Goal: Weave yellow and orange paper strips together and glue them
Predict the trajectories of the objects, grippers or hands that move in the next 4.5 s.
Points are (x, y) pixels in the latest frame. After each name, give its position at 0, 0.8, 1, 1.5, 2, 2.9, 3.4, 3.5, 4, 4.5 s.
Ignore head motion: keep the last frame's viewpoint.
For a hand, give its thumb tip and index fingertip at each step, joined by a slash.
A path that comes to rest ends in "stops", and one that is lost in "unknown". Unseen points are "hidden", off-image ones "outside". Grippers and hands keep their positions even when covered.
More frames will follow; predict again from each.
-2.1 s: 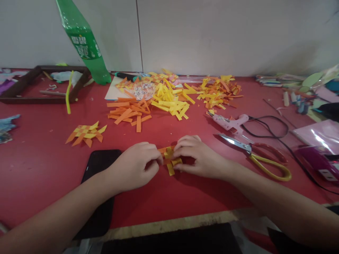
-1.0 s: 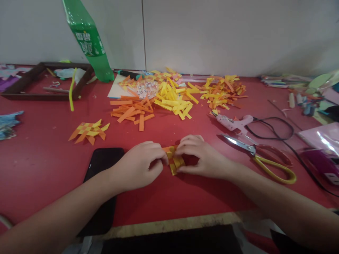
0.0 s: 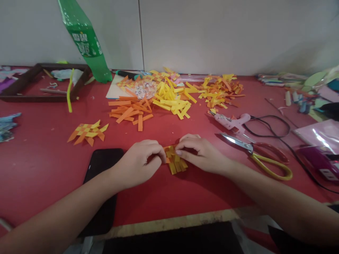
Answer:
long orange paper strip: hidden hidden hidden hidden (154, 193) (153, 180) (146, 190) (145, 191) (144, 187) (147, 188)
left hand: (155, 157)/(163, 163) (160, 161)/(169, 165) (160, 161)/(169, 165) (165, 163)/(168, 164) (167, 162)/(170, 164) (164, 160)/(164, 159) (164, 160)/(167, 161) (164, 160)/(167, 161) (161, 159)/(168, 160) (157, 157)/(166, 159)
right hand: (177, 152)/(176, 154) (182, 156)/(177, 156) (182, 160)/(177, 155) (182, 161)/(178, 155) (178, 163)/(174, 153) (185, 154)/(179, 152) (186, 155)/(181, 157) (186, 156)/(181, 157) (187, 158)/(181, 159) (186, 163)/(181, 159)

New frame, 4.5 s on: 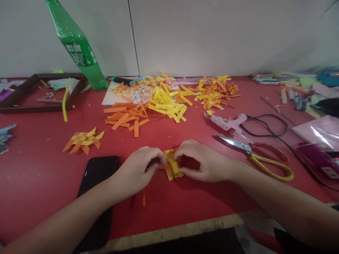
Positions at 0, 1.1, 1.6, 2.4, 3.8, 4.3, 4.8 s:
woven yellow and orange paper piece: (172, 163) (175, 157) (174, 162) stops
long orange paper strip: (144, 196) (173, 186) (181, 177) (183, 178) (180, 181) stops
left hand: (154, 163)/(163, 165) (169, 179)/(169, 164) (160, 165)/(172, 158) (170, 173)/(171, 165) (172, 182)/(173, 167) (174, 195)/(171, 170) (171, 194)/(173, 168)
right hand: (183, 168)/(178, 164) (186, 154)/(183, 158) (181, 150)/(178, 149) (181, 172)/(179, 153) (175, 173)/(170, 155) stops

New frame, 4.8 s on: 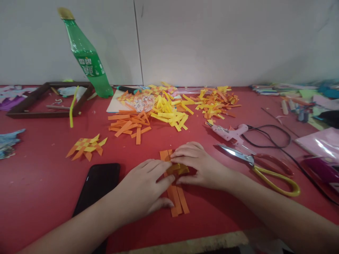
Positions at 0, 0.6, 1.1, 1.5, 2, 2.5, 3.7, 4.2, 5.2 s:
left hand: (171, 206)/(173, 178) (171, 203)/(174, 178) (171, 202)/(176, 179) (171, 202)/(176, 178) (171, 198)/(175, 179) (171, 191)/(175, 178) (164, 178)/(166, 175) (163, 174)/(163, 171) (163, 176)/(162, 171)
right hand: (176, 182)/(170, 163) (176, 183)/(170, 162) (182, 163)/(181, 162) (180, 165)/(185, 165) (182, 162)/(180, 162) (181, 171)/(179, 170) (180, 170)/(176, 168) (182, 167)/(181, 167) (175, 187)/(171, 165)

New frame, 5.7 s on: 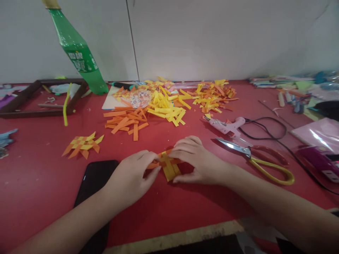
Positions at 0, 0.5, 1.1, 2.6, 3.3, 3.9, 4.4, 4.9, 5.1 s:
woven yellow and orange paper piece: (168, 165) (166, 163) (167, 162) (166, 173) (168, 163) (170, 154) (173, 146) (164, 157) (165, 157)
long orange paper strip: (154, 166) (145, 132) (155, 135) stops
left hand: (156, 166)/(157, 163) (136, 137)/(135, 135) (145, 150)/(147, 135) (161, 167)/(163, 160) (166, 161)/(159, 151) (161, 151)/(162, 149) (168, 152)/(165, 148) (167, 150)/(159, 150) (168, 152)/(163, 147)
right hand: (174, 183)/(169, 158) (174, 184)/(167, 150) (176, 155)/(171, 147) (172, 171)/(172, 164) (181, 155)/(177, 140) (190, 145)/(179, 134) (210, 137)/(196, 127) (173, 149)/(173, 137) (172, 152)/(175, 145)

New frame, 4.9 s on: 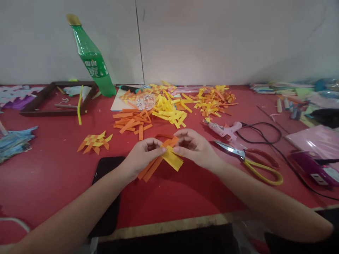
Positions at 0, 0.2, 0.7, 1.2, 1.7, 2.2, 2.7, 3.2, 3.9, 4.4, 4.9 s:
woven yellow and orange paper piece: (167, 155) (168, 155) (169, 157) (169, 161) (171, 161) (171, 167) (171, 170) stops
left hand: (169, 150)/(162, 149) (171, 151)/(166, 147) (173, 155)/(167, 161) (170, 156)/(165, 163) (172, 162)/(168, 167) (172, 166)/(166, 171) (171, 170)/(168, 175) (171, 172)/(164, 177) (169, 173)/(163, 178) (169, 172)/(165, 177) (169, 171)/(162, 175)
right hand: (175, 148)/(175, 138) (174, 151)/(177, 146) (177, 155)/(175, 155) (178, 160)/(170, 159) (179, 159)/(178, 158) (177, 161)/(177, 163) (177, 167)/(177, 169) (177, 167)/(180, 171) (178, 166)/(179, 172) (178, 169)/(178, 169) (180, 166)/(178, 169)

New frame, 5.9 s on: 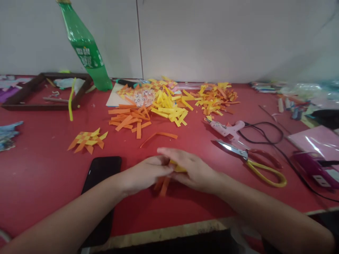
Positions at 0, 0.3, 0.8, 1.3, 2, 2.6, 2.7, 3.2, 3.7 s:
woven yellow and orange paper piece: (173, 169) (205, 146) hidden hidden hidden hidden hidden hidden hidden
long orange paper strip: (158, 134) (158, 134) (158, 134) (158, 134) (158, 134) (162, 132) (163, 138) (147, 117) hidden
small bunch of yellow paper strips: hidden hidden hidden hidden hidden hidden hidden (190, 106) (176, 133)
left hand: (180, 166)/(183, 166) (165, 144)/(165, 142) (152, 135)/(152, 137) (161, 138)/(158, 142) (164, 143)/(164, 145) (161, 140)/(161, 132) (160, 142)/(161, 133) (150, 124)/(152, 114) (174, 136)/(170, 125)
right hand: (172, 171)/(164, 150) (194, 130)/(201, 142) (200, 109)/(198, 129) (209, 76)/(210, 76) (207, 86)/(209, 83) unknown

